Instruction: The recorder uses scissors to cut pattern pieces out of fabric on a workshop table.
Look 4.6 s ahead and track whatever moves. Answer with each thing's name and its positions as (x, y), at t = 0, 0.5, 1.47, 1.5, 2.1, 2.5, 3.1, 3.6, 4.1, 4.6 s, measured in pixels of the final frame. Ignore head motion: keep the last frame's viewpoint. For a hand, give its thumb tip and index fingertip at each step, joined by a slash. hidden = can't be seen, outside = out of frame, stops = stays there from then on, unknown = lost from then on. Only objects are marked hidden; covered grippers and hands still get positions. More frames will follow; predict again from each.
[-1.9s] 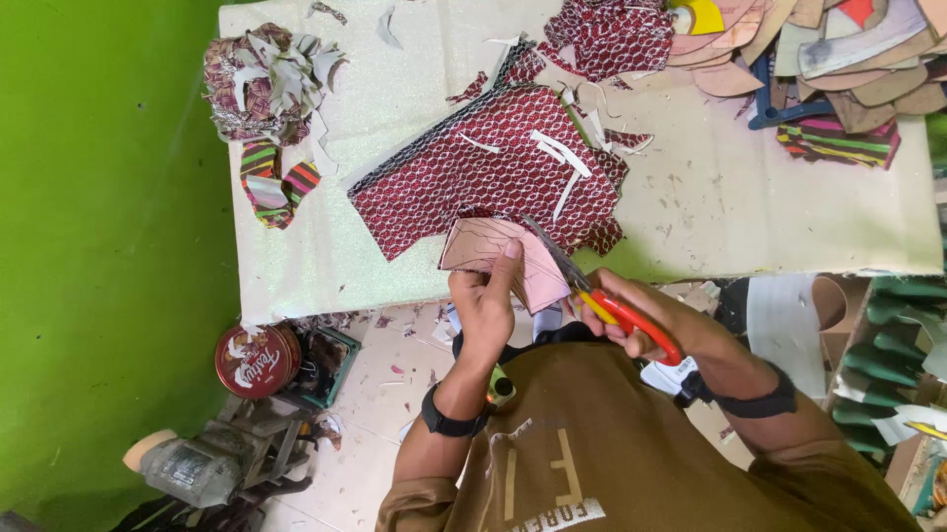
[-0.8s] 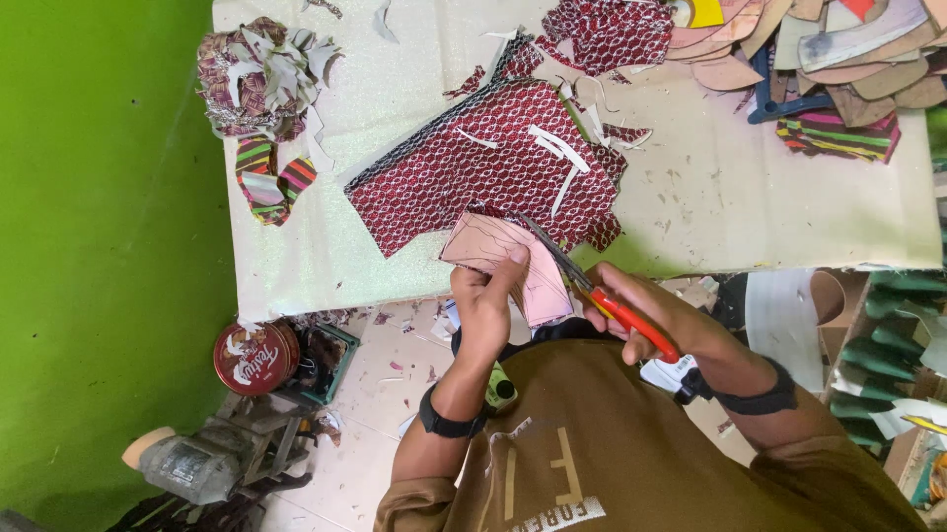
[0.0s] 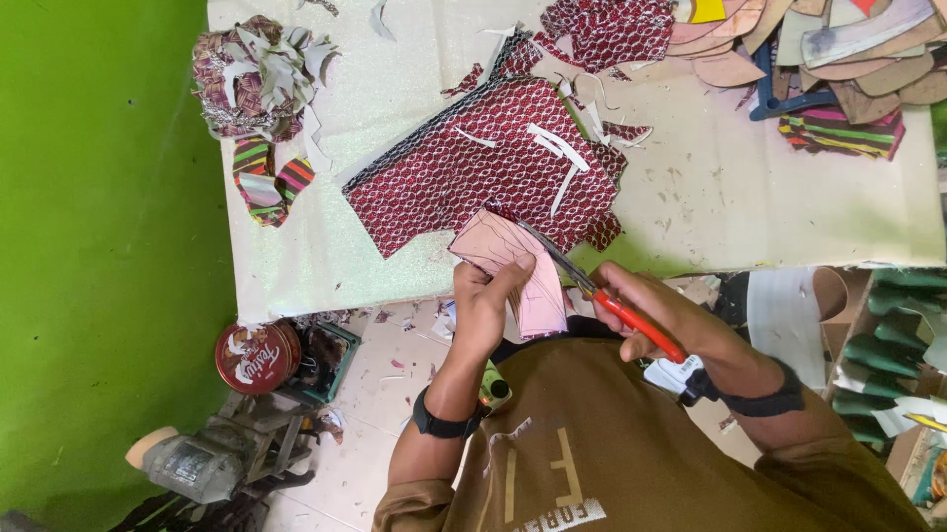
scissors with red and yellow handles: (592, 288) (583, 290) (462, 243) (439, 242) (395, 228) (401, 230) (412, 234) (510, 253) (601, 274) (671, 276)
pink template stacked with red patterned fabric piece: (519, 262) (520, 266) (404, 224) (399, 222) (360, 208) (359, 216) (384, 225) (468, 238) (551, 255) (603, 250)
left hand: (526, 263)/(533, 269) (527, 266)/(538, 267) (409, 222)/(421, 218) (403, 220)/(416, 215) (364, 206)/(376, 204) (364, 215)/(374, 215) (390, 222)/(400, 224) (476, 239)/(484, 237) (562, 256)/(567, 253) (613, 251)/(618, 247)
right hand: (627, 363)/(609, 307) (622, 366)/(589, 308) (468, 279)/(475, 264) (453, 305)/(450, 259) (382, 267)/(413, 244) (394, 298)/(421, 253) (409, 301)/(429, 261) (524, 331)/(510, 273) (621, 355)/(595, 287) (705, 363)/(667, 295)

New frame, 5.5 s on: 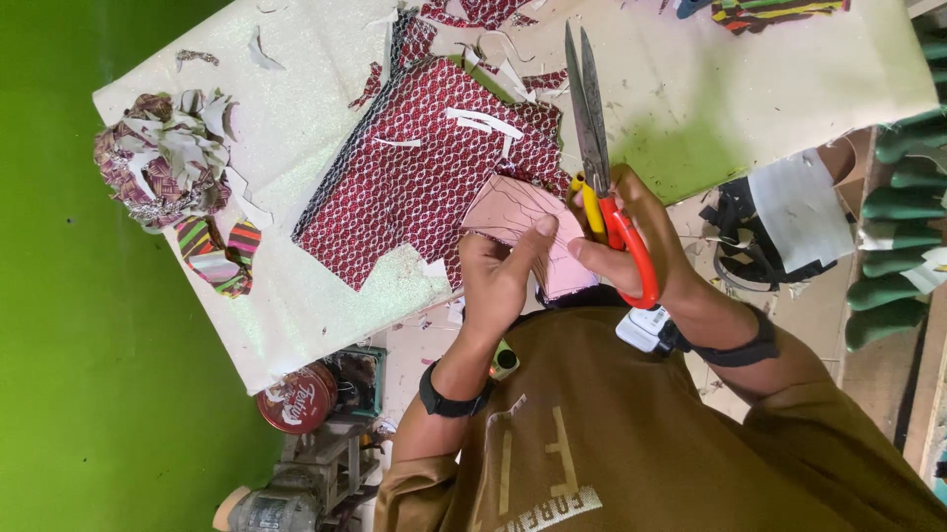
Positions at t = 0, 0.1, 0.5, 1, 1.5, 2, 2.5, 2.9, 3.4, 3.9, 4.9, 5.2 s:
scissors with red and yellow handles: (601, 180) (598, 181) (584, 201) (650, 260) (664, 253) (657, 232) (597, 229) (538, 248) (543, 263) (553, 260) (571, 243) (574, 196)
pink template stacked with red patterned fabric piece: (539, 231) (536, 228) (530, 240) (522, 236) (554, 245) (587, 235) (548, 237) (485, 256) (496, 272) (503, 273) (511, 291) (531, 310)
left hand: (547, 224)/(551, 219) (539, 224)/(542, 220) (502, 221)/(504, 208) (497, 214)/(496, 193) (527, 218)/(527, 201) (568, 203)/(573, 192) (526, 209)/(531, 194) (465, 233)/(471, 218) (481, 246)/(484, 239) (486, 245)/(488, 231) (496, 262)/(500, 243) (536, 277)/(534, 273)
right hand: (573, 250)/(584, 200) (570, 249)/(583, 199) (565, 263)/(579, 218) (712, 333)/(634, 263) (715, 332)/(649, 273) (679, 306)/(649, 245) (633, 303)/(613, 247) (564, 318)/(559, 258) (576, 336)/(553, 272) (593, 345)/(571, 273) (563, 298)/(561, 250) (558, 259)/(562, 209)

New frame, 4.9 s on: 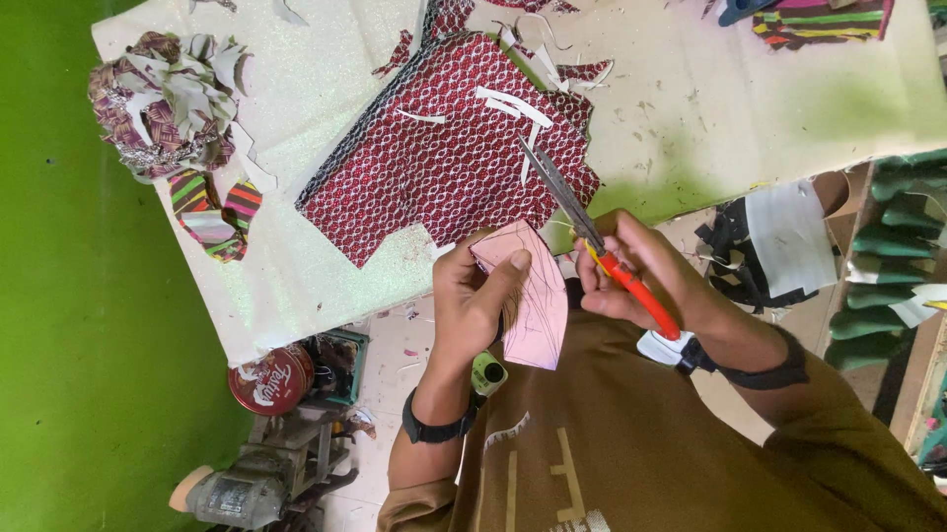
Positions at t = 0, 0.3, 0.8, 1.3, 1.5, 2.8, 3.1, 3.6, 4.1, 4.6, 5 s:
scissors with red and yellow handles: (598, 247) (610, 197) (564, 197) (486, 221) (466, 215) (410, 201) (480, 195) (656, 203) (639, 198) (682, 208) (693, 202)
pink template stacked with red patterned fabric piece: (531, 290) (550, 312) (514, 312) (406, 321) (384, 324) (344, 296) (384, 269) (483, 216) (488, 202) (530, 211) (546, 210)
left hand: (519, 257)/(524, 239) (561, 278)/(558, 273) (529, 280)/(526, 277) (417, 289)/(425, 279) (396, 294)/(407, 286) (320, 318)/(324, 298) (345, 295)/(350, 271) (483, 262)/(476, 224) (515, 228)/(513, 212) (554, 242)/(550, 222) (579, 241)/(569, 229)
right hand: (584, 303)/(586, 253) (585, 262)/(594, 209) (539, 265)/(552, 217) (452, 278)/(460, 234) (433, 278)/(438, 237) (385, 258)/(399, 218) (434, 244)/(467, 207) (560, 222)/(616, 206) (557, 231)/(602, 203) (613, 248)/(655, 211) (626, 248)/(668, 215)

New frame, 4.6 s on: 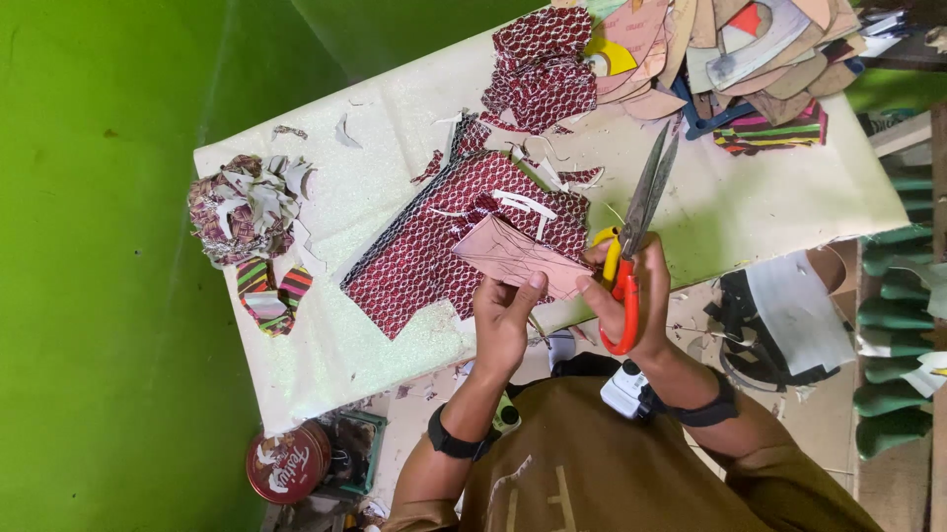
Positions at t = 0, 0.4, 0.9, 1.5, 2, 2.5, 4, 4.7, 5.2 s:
scissors with red and yellow handles: (629, 245) (637, 241) (617, 238) (601, 318) (572, 316) (586, 298) (579, 295) (580, 304) (576, 302)
pink template stacked with red patterned fabric piece: (518, 254) (531, 255) (524, 254) (455, 261) (458, 255) (478, 237) (473, 241) (476, 249) (480, 254)
left hand: (538, 278)/(535, 265) (558, 279)/(552, 272) (559, 280)/(553, 271) (498, 298)/(492, 282) (499, 288)/(490, 272) (515, 271)/(505, 257) (512, 270)/(503, 258) (510, 277)/(506, 267) (514, 283)/(508, 272)
right hand: (583, 279)/(610, 249) (594, 281)/(621, 252) (580, 279)/(608, 253) (633, 356)/(592, 334) (614, 367)/(574, 339) (603, 339)/(584, 319) (608, 343)/(579, 315) (597, 301)/(606, 333) (608, 357)/(590, 326)

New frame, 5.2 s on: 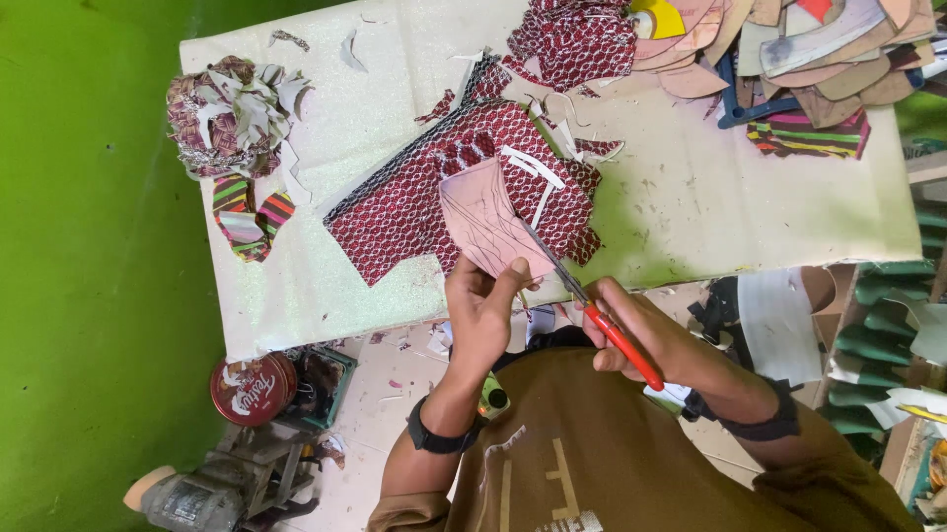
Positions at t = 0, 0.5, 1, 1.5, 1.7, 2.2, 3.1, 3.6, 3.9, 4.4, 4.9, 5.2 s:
scissors with red and yellow handles: (582, 297) (582, 296) (580, 295) (583, 305) (616, 302) (615, 226) (588, 230) (610, 257) (635, 288) (637, 285) (606, 282) (604, 280)
pink template stacked with red patterned fabric piece: (487, 226) (497, 234) (500, 237) (478, 233) (462, 230) (508, 239) (522, 243) (499, 227) (500, 220) (507, 210) (506, 222) (504, 223)
left hand: (518, 265)/(514, 251) (527, 271)/(524, 258) (532, 276)/(529, 260) (514, 273)/(508, 253) (501, 269)/(496, 249) (539, 278)/(535, 267) (515, 234)/(514, 224) (489, 216)/(489, 204) (491, 208)/(492, 198) (499, 197)/(496, 183) (498, 209)/(497, 197) (496, 209)/(496, 200)
right hand: (604, 364)/(590, 322) (605, 373)/(594, 322) (599, 375)/(593, 321) (627, 385)/(590, 327) (654, 391)/(609, 315) (574, 280)/(596, 245) (569, 278)/(589, 248) (603, 300)/(606, 274) (649, 353)/(625, 306) (668, 331)/(619, 293) (615, 327)/(601, 309) (627, 349)/(602, 293)

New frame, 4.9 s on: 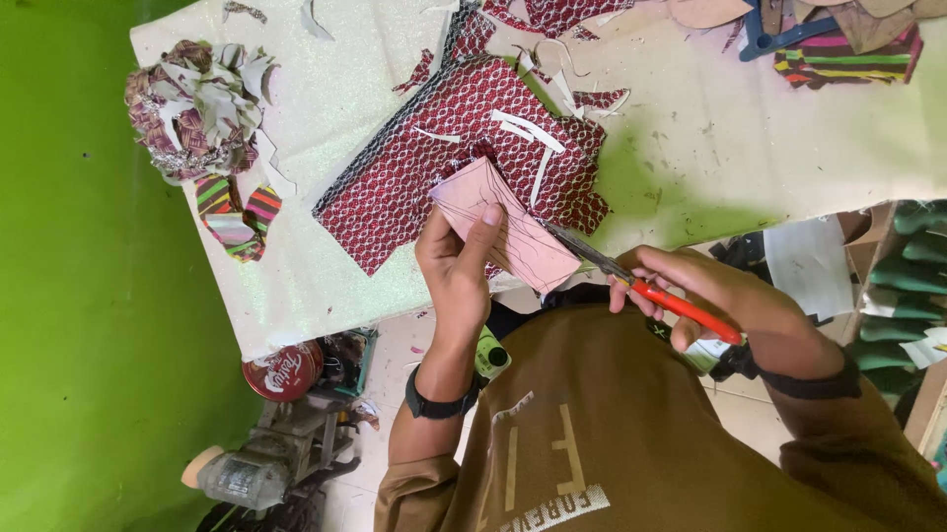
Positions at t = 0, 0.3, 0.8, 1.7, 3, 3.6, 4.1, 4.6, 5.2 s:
scissors with red and yellow handles: (623, 275) (621, 278) (605, 270) (585, 266) (580, 275) (582, 273) (586, 279) stops
pink template stacked with red patterned fabric piece: (502, 226) (500, 225) (508, 229) (502, 234) (514, 246) (519, 250) (527, 256) (532, 264) (515, 262)
left hand: (491, 213)/(489, 196) (489, 212)/(488, 199) (496, 214)/(492, 199) (494, 218)/(488, 196) (500, 227)/(500, 216) (504, 232)/(504, 222) (514, 240)/(513, 230) (518, 245)/(519, 233) (499, 244)/(498, 231)
right hand: (636, 330)/(619, 304) (652, 355)/(619, 294) (632, 355)/(602, 292) (605, 350)/(609, 279) (619, 361)/(604, 316) (607, 362)/(598, 315) (604, 354)/(583, 294) (595, 364)/(571, 278) (636, 375)/(582, 295)

